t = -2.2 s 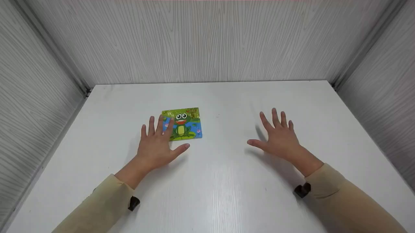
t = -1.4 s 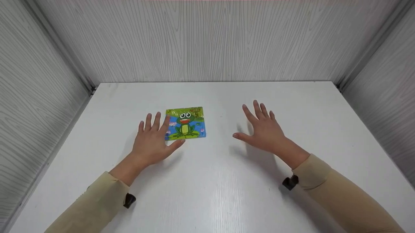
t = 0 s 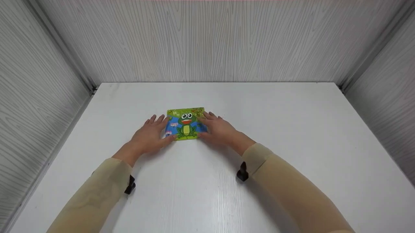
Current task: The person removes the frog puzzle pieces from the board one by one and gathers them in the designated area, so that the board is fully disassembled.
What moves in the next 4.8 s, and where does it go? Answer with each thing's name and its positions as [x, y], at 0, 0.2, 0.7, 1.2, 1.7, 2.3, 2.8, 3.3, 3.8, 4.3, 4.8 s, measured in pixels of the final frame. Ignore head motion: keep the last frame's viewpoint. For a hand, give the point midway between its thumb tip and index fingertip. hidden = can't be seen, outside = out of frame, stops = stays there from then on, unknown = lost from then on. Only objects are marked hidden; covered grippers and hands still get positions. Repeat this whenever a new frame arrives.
frog puzzle board: [186, 124] [186, 124] [188, 125] [196, 131] [207, 138] [219, 147] [226, 153] [230, 156] stops

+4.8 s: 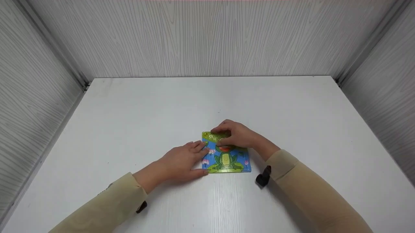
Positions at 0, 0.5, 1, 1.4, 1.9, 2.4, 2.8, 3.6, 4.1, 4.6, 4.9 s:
green and blue corner puzzle piece: [211, 139] [211, 139] [214, 138] [213, 138] [213, 137] [214, 139] [213, 137] [239, 119] [251, 118] stops
right hand: [211, 135] [210, 136] [210, 137] [211, 137] [211, 136] [210, 137] [211, 134] [238, 115] [250, 114] stops

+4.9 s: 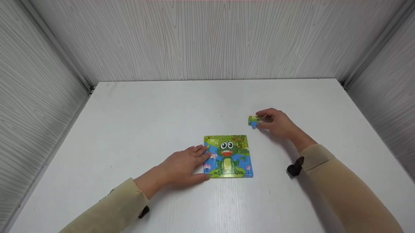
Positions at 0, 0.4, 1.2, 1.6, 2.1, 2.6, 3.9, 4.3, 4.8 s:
right hand: [254, 117] [254, 117] [246, 118] [225, 128] [218, 137] stops

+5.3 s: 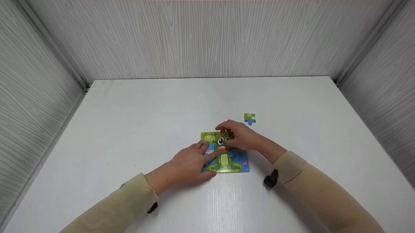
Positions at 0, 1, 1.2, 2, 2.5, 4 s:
puzzle piece with frog eyes: [222, 138] [222, 138] [222, 139] [223, 140] [232, 129] [269, 116]
right hand: [216, 134] [220, 135] [220, 134] [220, 137] [231, 126] [269, 113]

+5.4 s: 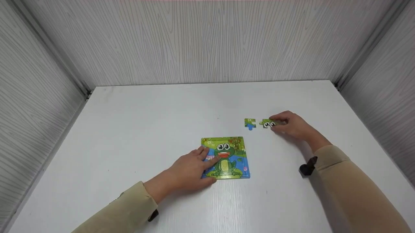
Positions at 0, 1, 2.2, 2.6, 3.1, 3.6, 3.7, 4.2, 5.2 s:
right hand: [268, 120] [268, 119] [237, 131] [232, 140] [230, 145] stops

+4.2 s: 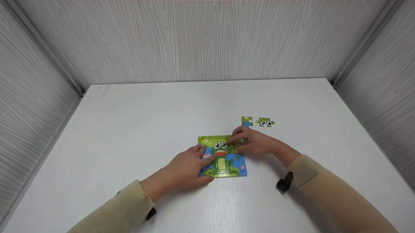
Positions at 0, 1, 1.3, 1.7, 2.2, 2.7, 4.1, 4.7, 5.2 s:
left hand: [213, 163] [222, 163] [222, 163] unknown

